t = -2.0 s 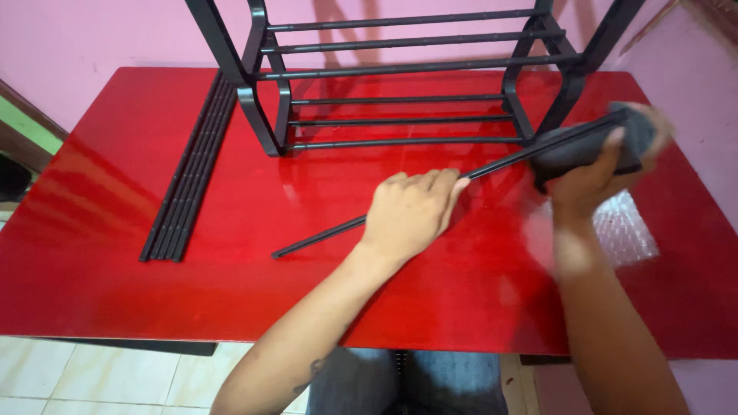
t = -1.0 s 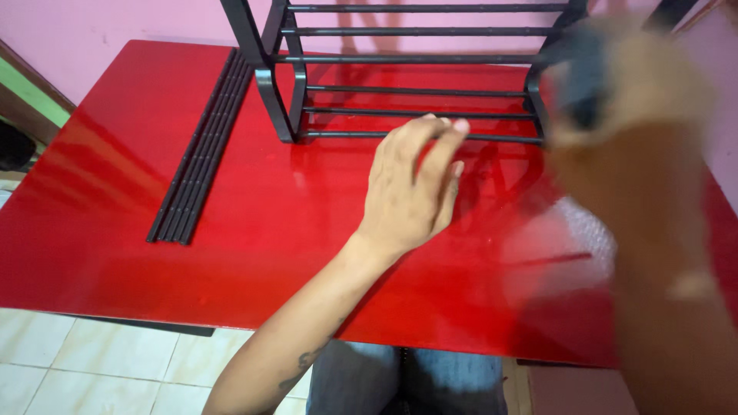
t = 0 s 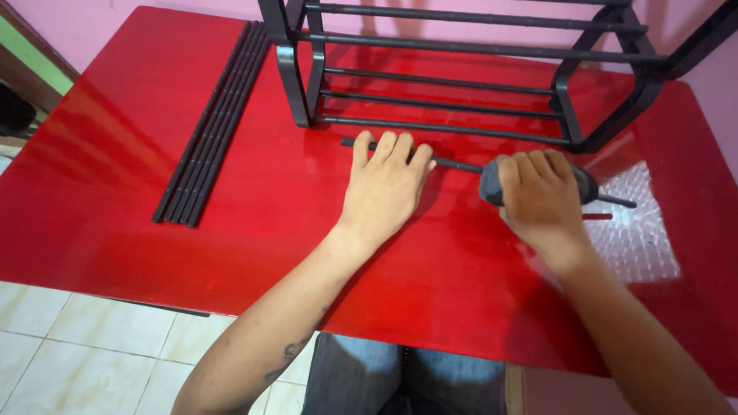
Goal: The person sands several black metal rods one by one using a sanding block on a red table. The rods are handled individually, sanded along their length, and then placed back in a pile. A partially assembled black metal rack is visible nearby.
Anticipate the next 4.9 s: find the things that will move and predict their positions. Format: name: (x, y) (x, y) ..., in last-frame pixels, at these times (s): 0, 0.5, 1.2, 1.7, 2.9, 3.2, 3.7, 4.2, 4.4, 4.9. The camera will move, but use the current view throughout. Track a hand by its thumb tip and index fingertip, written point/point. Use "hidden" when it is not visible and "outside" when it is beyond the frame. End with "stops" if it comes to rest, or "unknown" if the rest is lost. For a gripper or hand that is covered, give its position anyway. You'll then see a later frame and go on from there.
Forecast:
black metal rod: (484, 172) (510, 172) (538, 159) (517, 157) (518, 151) (513, 156) (516, 156) (517, 153) (534, 144) (532, 152)
gray and black sanding block: (537, 183) (512, 179) (526, 181) (569, 160) (528, 168) (489, 189) (501, 184) (523, 177) (499, 188) (504, 190)
left hand: (427, 166)/(421, 151) (436, 182)/(428, 170) (452, 189)/(441, 182) (444, 186)/(442, 170) (448, 181)/(440, 173) (446, 182)/(441, 172) (451, 183)/(448, 167) (452, 193)/(448, 163) (451, 201)/(457, 158) (451, 183)/(452, 175)
right hand: (506, 190)/(500, 162) (480, 174)/(476, 158) (482, 176)/(480, 159) (532, 149)/(531, 137) (509, 166)/(510, 139) (475, 187)/(478, 161) (477, 180)/(478, 166) (490, 170)/(492, 161) (467, 189)/(463, 177) (474, 187)/(467, 177)

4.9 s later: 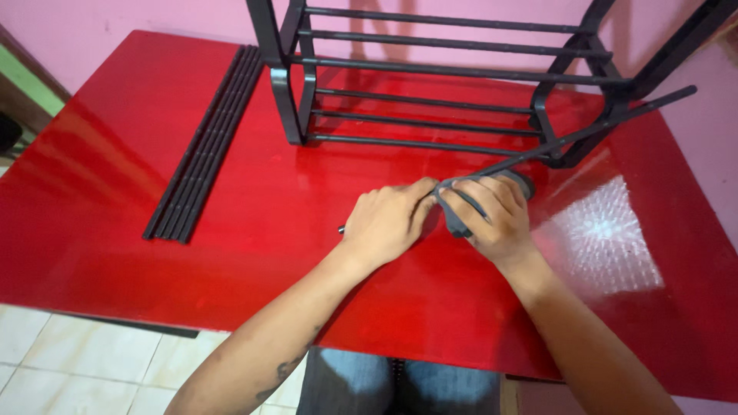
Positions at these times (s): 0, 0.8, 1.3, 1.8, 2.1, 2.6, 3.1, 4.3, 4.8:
black metal rod: (507, 165) (501, 165) (487, 167) (480, 176) (472, 174) (463, 177) (444, 179) (450, 183) (450, 186)
gray and black sanding block: (484, 201) (506, 187) (513, 178) (496, 192) (498, 186) (508, 180) (475, 195) (481, 197) (463, 207)
left hand: (434, 196)/(434, 188) (430, 196)/(419, 197) (426, 197)/(418, 192) (429, 195)/(428, 182) (430, 198)/(428, 182) (424, 192)/(423, 181) (423, 189)/(423, 177) (432, 194)/(422, 184) (428, 196)/(424, 187)
right hand: (456, 199)/(449, 190) (473, 181)/(467, 179) (490, 174)/(490, 165) (471, 186)/(471, 171) (474, 176)/(476, 164) (492, 178)/(488, 160) (461, 194)/(456, 175) (460, 193)/(458, 181) (450, 207)/(443, 189)

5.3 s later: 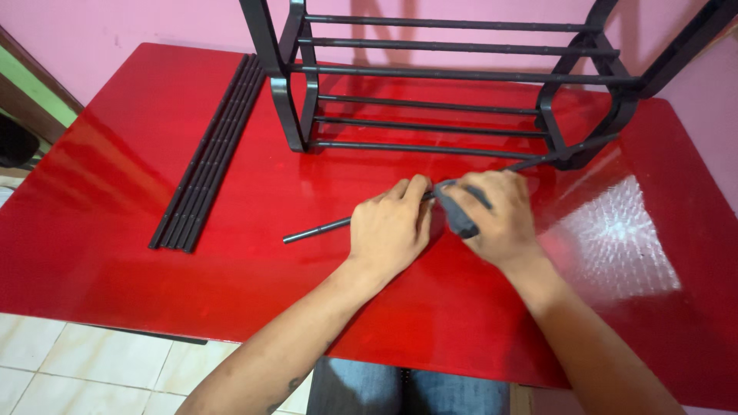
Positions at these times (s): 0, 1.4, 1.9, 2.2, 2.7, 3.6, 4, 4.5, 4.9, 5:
black metal rod: (450, 189) (449, 188) (444, 190) (445, 191) (438, 188) (409, 187) (410, 190) (430, 184) (423, 181) (417, 188)
gray and black sanding block: (470, 205) (497, 196) (498, 195) (470, 207) (482, 197) (516, 185) (496, 196) (524, 184) (560, 175) (549, 186)
left hand: (431, 203)/(424, 190) (437, 199)/(420, 202) (433, 200)/(420, 199) (432, 199)/(423, 193) (431, 198)/(427, 184) (425, 185)/(396, 192) (422, 195)/(389, 193) (423, 189)/(383, 210) (414, 187)/(377, 207) (423, 194)/(389, 196)
right hand: (456, 204)/(449, 189) (476, 187)/(475, 180) (477, 184)/(478, 175) (455, 204)/(448, 187) (466, 197)/(462, 178) (493, 170)/(494, 165) (473, 186)/(464, 178) (482, 184)/(473, 182) (522, 168)/(520, 163) (516, 171)/(519, 169)

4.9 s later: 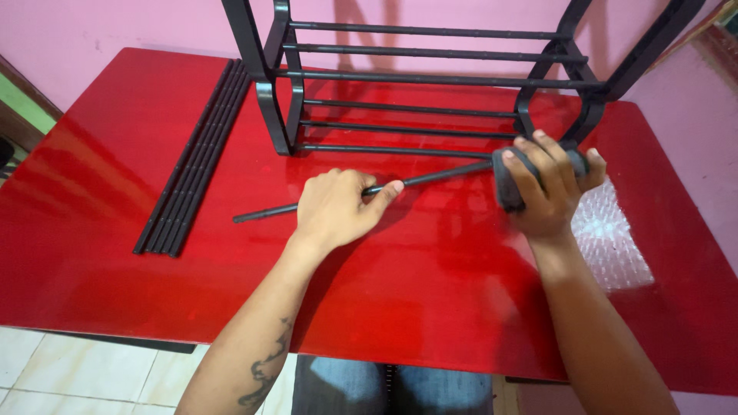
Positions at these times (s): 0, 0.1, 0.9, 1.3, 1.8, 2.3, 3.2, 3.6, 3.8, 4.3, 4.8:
black metal rod: (409, 182) (404, 190) (337, 223) (324, 230) (212, 249) (230, 209) (233, 180) (227, 163) (224, 159) (222, 142) (227, 143)
gray and black sanding block: (539, 175) (529, 185) (471, 194) (472, 196) (395, 231) (265, 257) (269, 192) (269, 194) (269, 189) (264, 181) (265, 179)
left hand: (401, 188)/(365, 208) (409, 195)/(377, 197) (422, 199)/(400, 184) (422, 205)/(404, 201) (265, 203)/(260, 172) (218, 160)/(204, 128) (215, 226)/(205, 227) (191, 216)/(190, 201) (183, 220)/(184, 198) (190, 211)/(191, 193) (195, 214)/(197, 199)
right hand: (504, 169)/(501, 163) (498, 172)/(500, 169) (456, 192)/(451, 175) (450, 190)/(451, 174) (373, 206)/(376, 205) (220, 230)/(228, 238) (227, 168)/(244, 158) (225, 171)/(233, 158) (223, 167)/(230, 155) (220, 158)/(232, 148) (220, 156)/(230, 140)

